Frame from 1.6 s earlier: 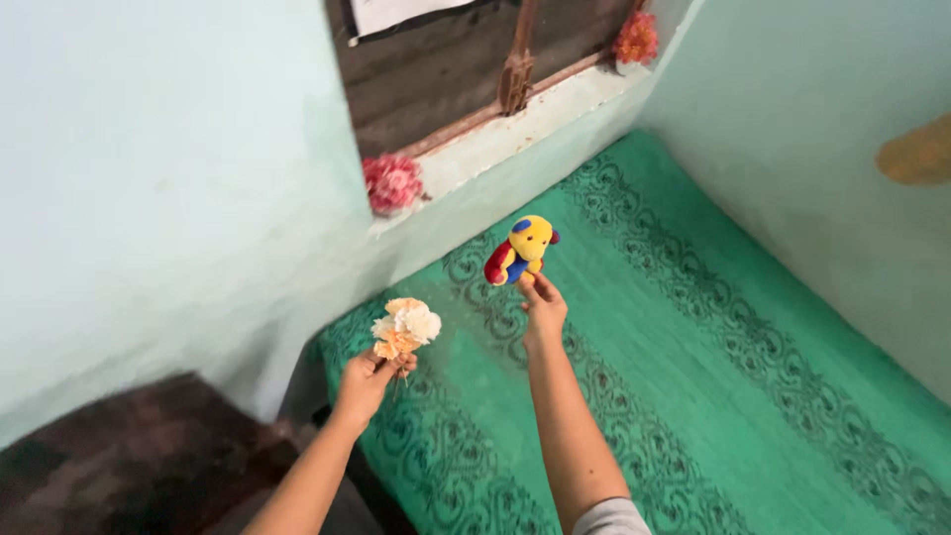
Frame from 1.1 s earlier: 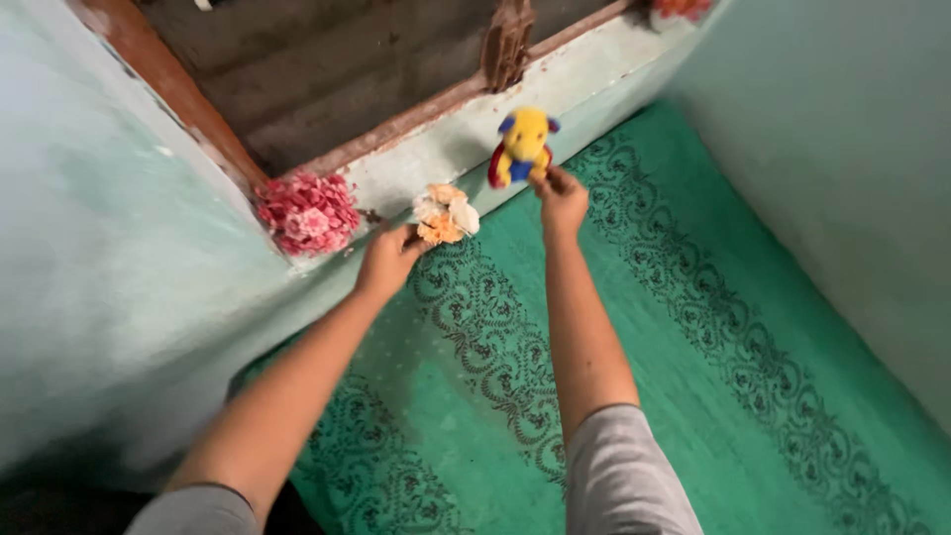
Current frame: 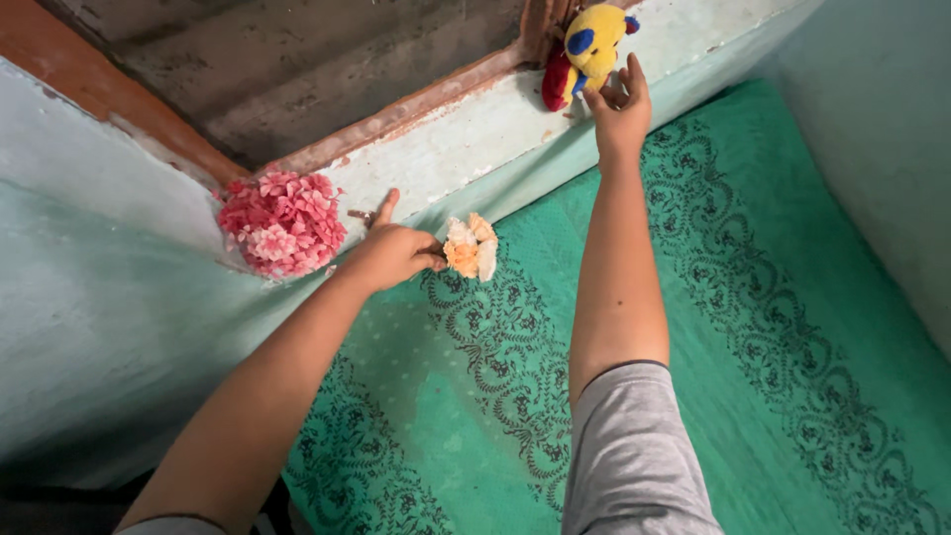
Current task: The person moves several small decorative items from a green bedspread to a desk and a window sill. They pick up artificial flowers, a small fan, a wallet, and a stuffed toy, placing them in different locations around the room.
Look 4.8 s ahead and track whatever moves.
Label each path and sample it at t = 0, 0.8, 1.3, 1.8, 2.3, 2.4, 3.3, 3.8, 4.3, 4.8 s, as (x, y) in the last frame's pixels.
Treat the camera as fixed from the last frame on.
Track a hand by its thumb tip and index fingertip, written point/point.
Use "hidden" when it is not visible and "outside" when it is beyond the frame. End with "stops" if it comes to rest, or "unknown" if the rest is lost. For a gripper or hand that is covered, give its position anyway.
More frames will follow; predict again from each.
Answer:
yellow, red and blue stuffed toy: (587, 53) (598, 101) (584, 63) (581, 60) (587, 78) (605, 102) stops
white and peach artificial flower bunch: (470, 248) (469, 255) (473, 264) (471, 259) (515, 258) (520, 200) (542, 239) (465, 398) outside outside
left hand: (440, 265)/(436, 262) (438, 269)/(430, 269) (442, 276)/(439, 279) (443, 276)/(435, 279) (488, 284)/(486, 279) (497, 242)/(492, 230) (517, 280)/(513, 268) (427, 436)/(424, 417) outside outside
right hand: (589, 91)/(632, 56) (577, 142)/(636, 115) (575, 54)/(625, 24) (558, 68)/(630, 17) (563, 103)/(663, 40) (576, 116)/(676, 47) (533, 301)/(577, 260) (443, 434)/(439, 416) outside outside

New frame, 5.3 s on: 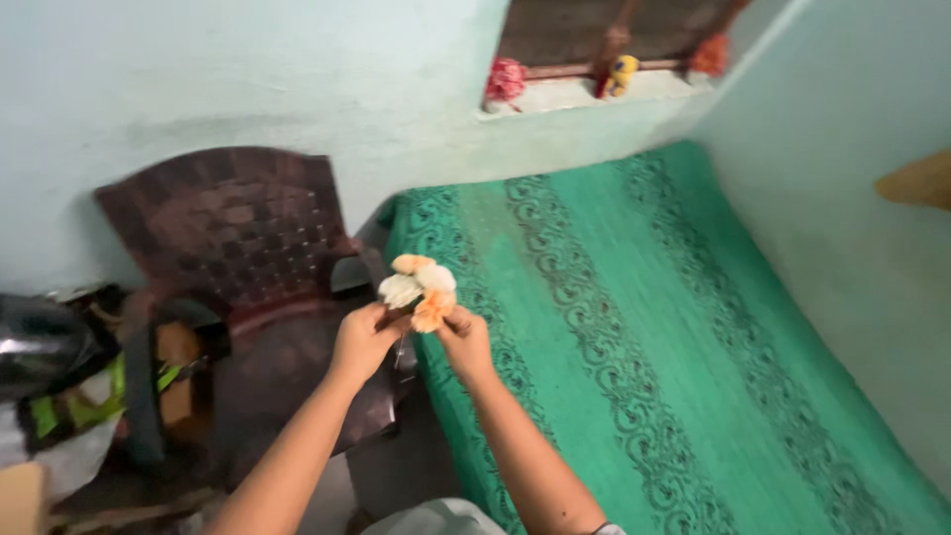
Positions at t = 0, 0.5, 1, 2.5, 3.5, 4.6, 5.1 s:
white and peach artificial flower bunch: (419, 291) (550, 342) (561, 376) outside outside outside outside
left hand: (410, 317)/(406, 314) (543, 368)/(540, 351) (557, 407)/(550, 390) outside outside outside outside
right hand: (433, 323)/(426, 316) (565, 375)/(564, 365) (562, 411)/(561, 398) outside outside outside outside

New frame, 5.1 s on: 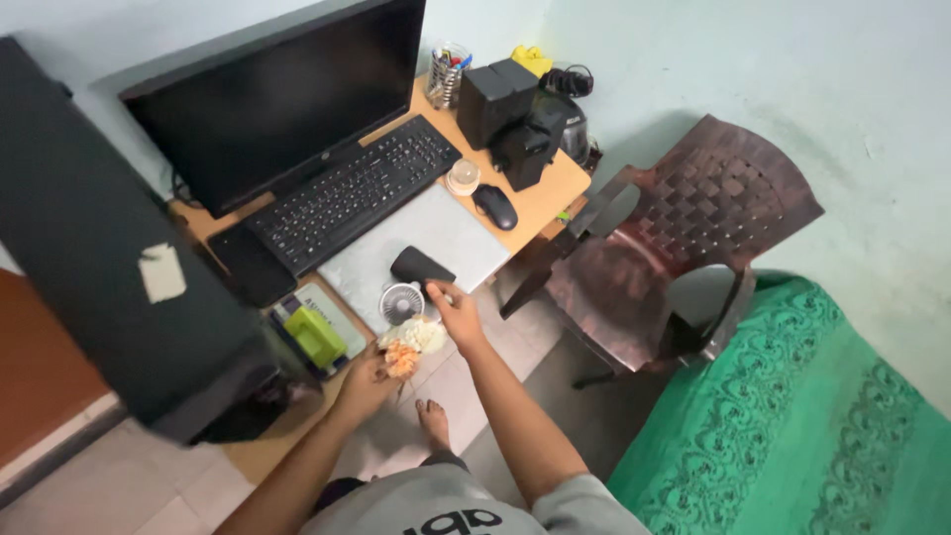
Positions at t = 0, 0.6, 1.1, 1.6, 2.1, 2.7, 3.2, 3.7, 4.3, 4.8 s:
white and peach artificial flower bunch: (409, 346) (453, 406) (452, 421) (492, 462) (569, 518) (603, 490) (507, 439) (428, 375) (390, 342) (438, 307)
small white handheld fan: (401, 306) (478, 378) (546, 457) outside outside outside (659, 524) (559, 405) (568, 271) (605, 203)
left hand: (408, 373)/(407, 355) (437, 434)/(443, 412) (446, 454)/(459, 442) (484, 497)/(497, 485) outside (596, 532)/(599, 518) (500, 477)/(506, 464) (423, 407)/(430, 397) (401, 373)/(401, 376) (453, 329)/(450, 324)
right hand: (432, 289)/(429, 284) (486, 379)/(462, 377) (558, 448)/(550, 433) (593, 525)/(602, 512) outside outside (635, 531)/(627, 500) (547, 414)/(544, 402) (551, 282)/(559, 274) (588, 214)/(598, 198)

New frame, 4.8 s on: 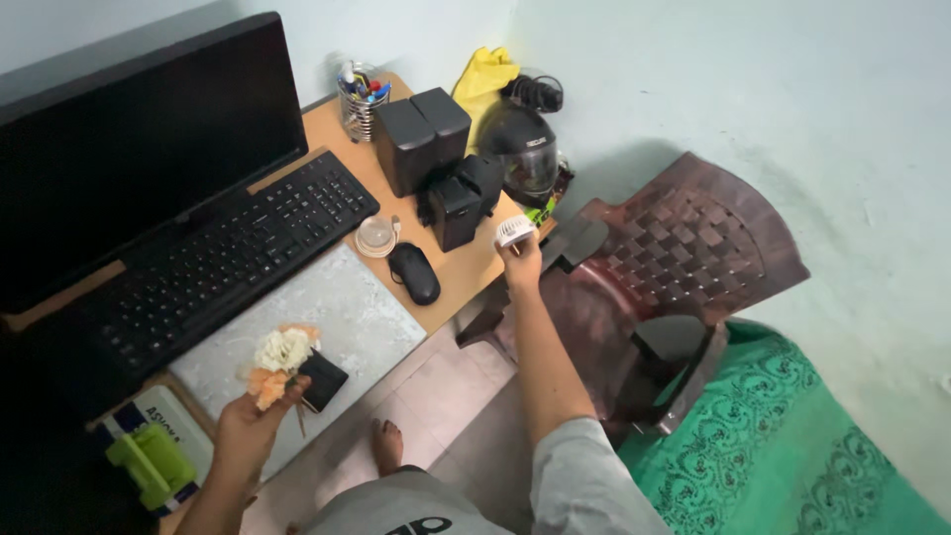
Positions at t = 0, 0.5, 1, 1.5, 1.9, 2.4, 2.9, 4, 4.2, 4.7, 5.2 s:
white and peach artificial flower bunch: (279, 364) (277, 351) (250, 348) (231, 359) (216, 340) (219, 331) (331, 287) (458, 256) (458, 256) (352, 281) (312, 298)
small white handheld fan: (514, 235) (516, 234) (508, 235) (497, 225) (497, 225) (497, 225) (497, 225) (497, 225) (497, 225) (513, 237) (484, 215)
black computer mouse: (415, 273) (415, 273) (415, 273) (415, 273) (415, 273) (415, 273) (415, 273) (415, 273) (415, 273) (415, 273) (422, 254)
left hand: (292, 393)/(297, 382) (294, 378)/(298, 368) (272, 371)/(275, 362) (260, 379)/(263, 371) (243, 362)/(246, 351) (246, 356)/(250, 348) (326, 320)/(329, 297) (440, 248)/(442, 231) (430, 253)/(432, 243) (364, 311)/(365, 300) (325, 325)/(326, 315)
right hand: (499, 243)/(513, 226) (495, 247)/(506, 233) (489, 246)/(503, 234) (538, 246)/(566, 222) (404, 94)/(432, 39) (395, 101)/(409, 45) (476, 155)/(492, 129) (515, 161)/(519, 146) (538, 249)/(537, 233) (489, 257)/(513, 238) (412, 276)/(434, 249)

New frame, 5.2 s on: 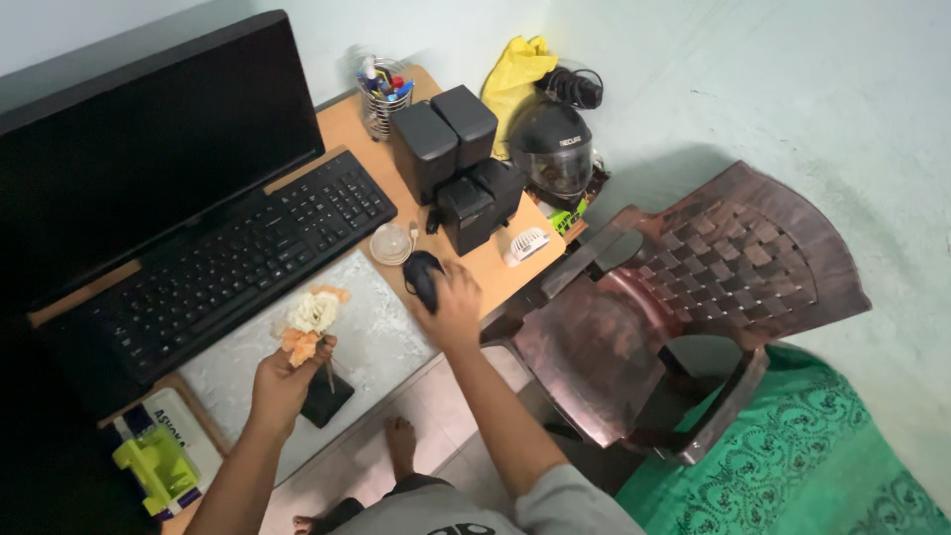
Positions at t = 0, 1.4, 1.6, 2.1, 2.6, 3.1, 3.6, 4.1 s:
white and peach artificial flower bunch: (311, 324) (240, 359) (259, 362) (252, 414) (265, 473) (307, 482) outside outside
black wallet: (324, 394) (323, 366) (334, 375) (328, 521) outside outside outside outside
black computer mouse: (423, 279) (413, 259) stops
left hand: (323, 351)/(326, 340) (266, 384)/(269, 376) (277, 393)/(286, 386) (254, 452)/(262, 448) (248, 511)/(263, 500) (290, 517)/(300, 514) outside outside
right hand: (415, 300)/(438, 273) (350, 338)/(353, 327) (400, 325)/(371, 315) (444, 426)/(394, 410) outside outside outside outside

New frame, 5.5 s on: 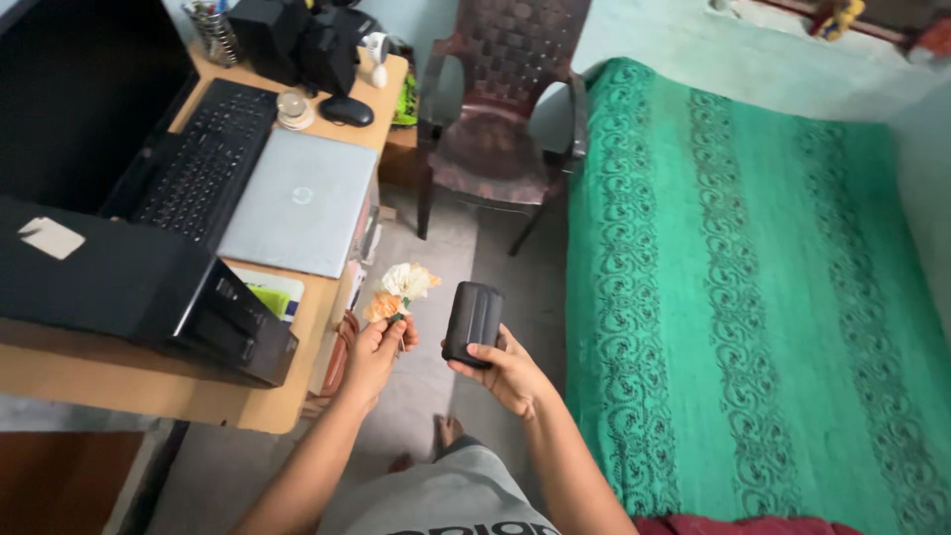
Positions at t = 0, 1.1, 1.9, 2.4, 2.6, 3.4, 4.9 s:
white and peach artificial flower bunch: (400, 291) (316, 229) (293, 222) (303, 233) (316, 228) (406, 192) (495, 310)
black wallet: (473, 324) (438, 127) (370, 96) (359, 101) stops
left hand: (400, 324)/(412, 324) (336, 254)/(344, 254) (315, 244)/(322, 245) (323, 255)/(330, 256) (337, 249)/(343, 249) (397, 221)/(395, 215) (503, 329)/(504, 317)
right hand: (471, 345)/(469, 320) (419, 193)/(411, 189) (368, 128)/(367, 135) (361, 136)/(373, 136) (367, 143)/(380, 140) (400, 207)/(383, 204) (483, 339)/(477, 326)

